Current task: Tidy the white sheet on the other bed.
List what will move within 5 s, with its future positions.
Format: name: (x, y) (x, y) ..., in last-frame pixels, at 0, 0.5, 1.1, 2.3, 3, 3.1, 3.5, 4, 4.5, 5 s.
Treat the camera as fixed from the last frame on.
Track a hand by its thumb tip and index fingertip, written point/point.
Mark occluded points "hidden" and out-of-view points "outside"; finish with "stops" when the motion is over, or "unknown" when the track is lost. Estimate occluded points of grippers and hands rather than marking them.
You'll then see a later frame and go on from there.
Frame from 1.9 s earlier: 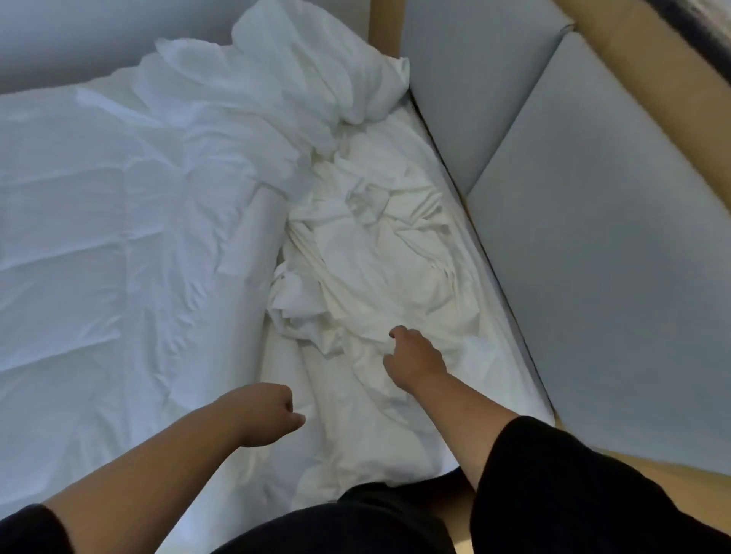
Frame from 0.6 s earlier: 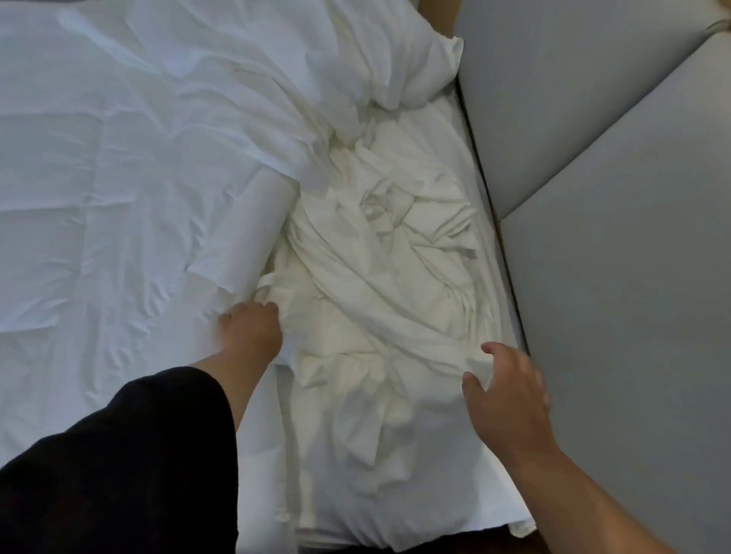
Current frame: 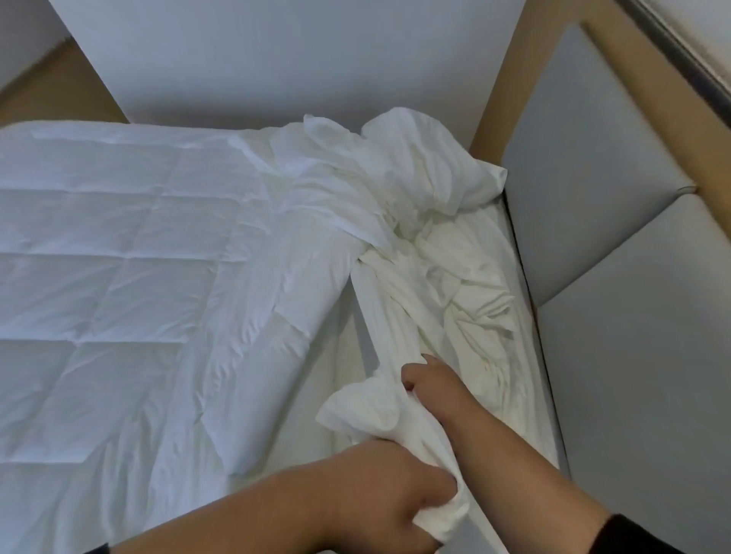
white sheet (duvet cover): (405, 291) (412, 303) (385, 299) (393, 311) (374, 288) (372, 296) (363, 355) (237, 455) (182, 514) outside
left hand: (436, 512)/(409, 510) (369, 409)/(366, 395) (321, 415)/(323, 400) (303, 434)/(299, 413) (393, 512)/(388, 464) (389, 501)/(376, 435) (378, 505)/(399, 475) outside/(343, 550) outside unknown
right hand: (403, 385)/(400, 381) (365, 456)/(373, 467) (411, 331)/(406, 337) (416, 366)/(434, 364) (346, 439)/(333, 404) (356, 453)/(338, 396) outside/(408, 502) outside unknown

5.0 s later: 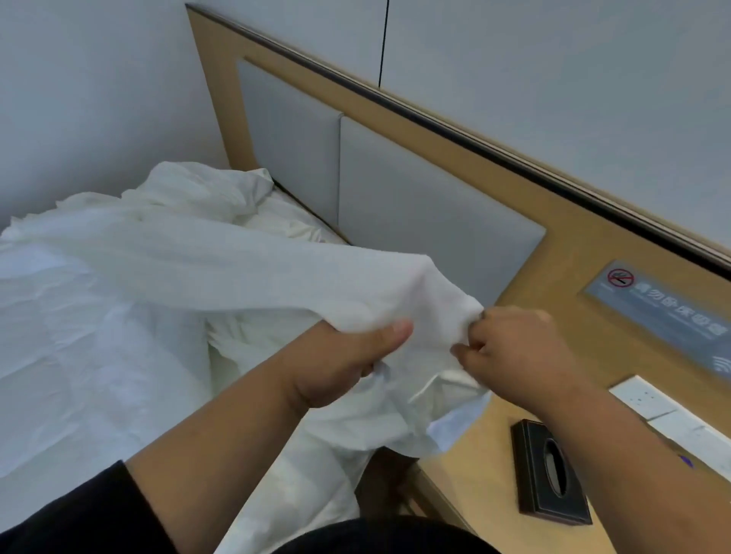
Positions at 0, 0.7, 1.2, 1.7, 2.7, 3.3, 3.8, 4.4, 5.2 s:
white sheet (duvet cover): (274, 280) (254, 327) (195, 361) (109, 402) (140, 295) (124, 302) (70, 349) (137, 340) (163, 305)
white quilted duvet: (69, 377) (69, 377) (69, 377) outside outside outside stops
left hand: (424, 323)/(432, 315) (324, 433)/(321, 408) outside/(132, 550) outside (296, 349)/(306, 349) (200, 341)/(212, 334) outside (165, 472)/(169, 467) (286, 325)/(289, 317)
right hand: (457, 342)/(484, 359) (358, 389)/(364, 411) (239, 481)/(249, 495) (156, 491)/(147, 499) (251, 432)/(246, 375) (184, 420)/(115, 392) (253, 356)/(255, 367) (297, 279)/(293, 279) (314, 425)/(304, 417)

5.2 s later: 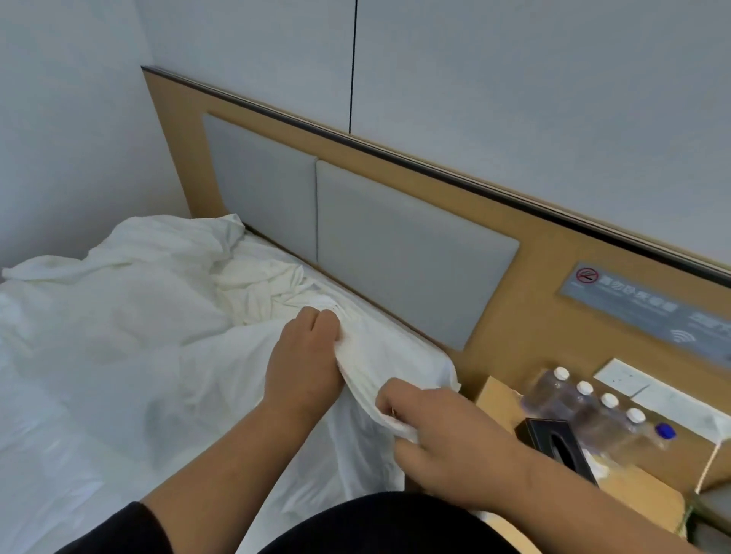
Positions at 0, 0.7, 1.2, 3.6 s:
white sheet (duvet cover): (223, 348) (218, 370) (224, 363) (272, 273)
left hand: (330, 354)/(333, 345) (315, 404)/(296, 421) (328, 463)/(326, 461) (236, 243)/(250, 238)
right hand: (394, 437)/(388, 429) (391, 360)/(396, 383) (354, 333)/(334, 336) (328, 322)/(330, 317)

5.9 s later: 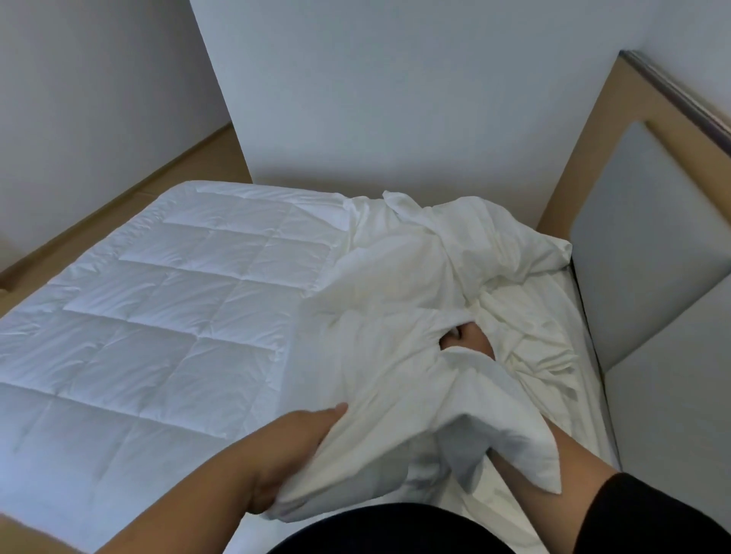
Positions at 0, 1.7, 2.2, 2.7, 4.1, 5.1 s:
white sheet (duvet cover): (411, 343) hidden (341, 317) (370, 321) (337, 318) (369, 320)

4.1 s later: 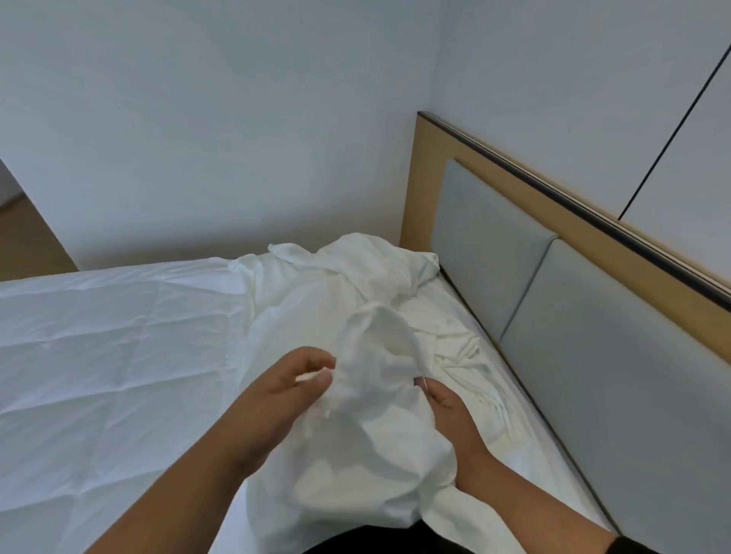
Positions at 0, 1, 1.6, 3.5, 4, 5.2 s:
white sheet (duvet cover): (360, 371) (382, 362) (361, 370) (344, 375) (354, 346) (351, 348)
left hand: (341, 373)/(344, 362) (412, 398)/(410, 386) (317, 335)/(292, 365) (446, 504)/(439, 511) (346, 343)/(353, 366) (381, 385)/(379, 411)
right hand: (410, 382)/(401, 407) (412, 393)/(402, 393) (409, 363)/(409, 381) unknown

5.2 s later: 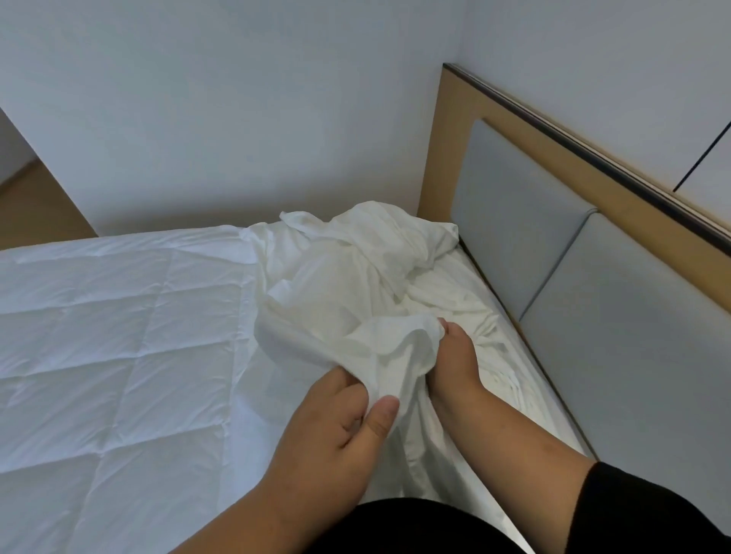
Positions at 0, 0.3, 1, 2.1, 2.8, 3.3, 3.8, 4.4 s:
white sheet (duvet cover): (360, 337) (357, 350) (368, 360) (360, 358) (365, 358) (361, 347) (358, 348) (371, 356)
left hand: (391, 391)/(388, 416) (332, 384)/(340, 386) (295, 346)/(301, 351) (276, 358)/(305, 366) (331, 440)/(334, 437) (367, 389)/(346, 406) (349, 380)/(347, 394) (339, 379)/(346, 393)
right hand: (428, 330)/(416, 339) (394, 363)/(379, 361) (485, 351)/(504, 387) (368, 393)/(365, 382) (394, 360)/(402, 377) (397, 324)/(414, 357) (403, 352)/(386, 362) (419, 409)/(415, 407)

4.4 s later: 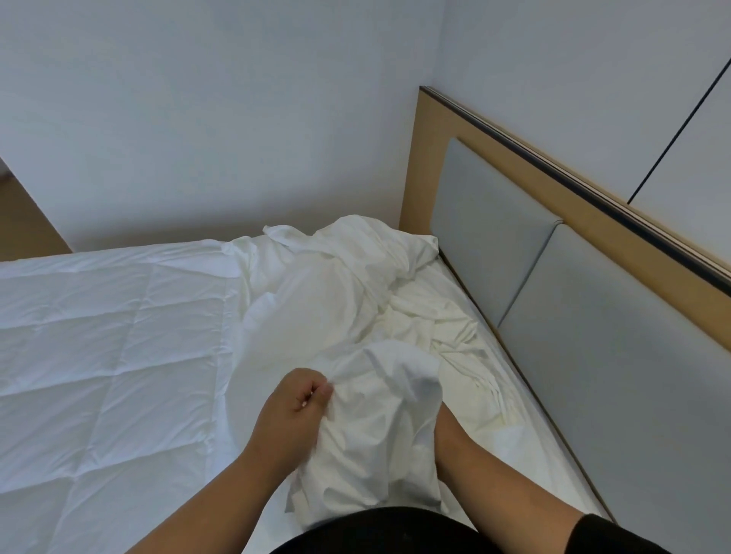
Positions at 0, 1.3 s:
white sheet (duvet cover): (354, 360) (370, 362)
left hand: (323, 382)/(330, 395) (374, 383)/(353, 375)
right hand: (401, 410)/(397, 408) (387, 422)/(396, 448)

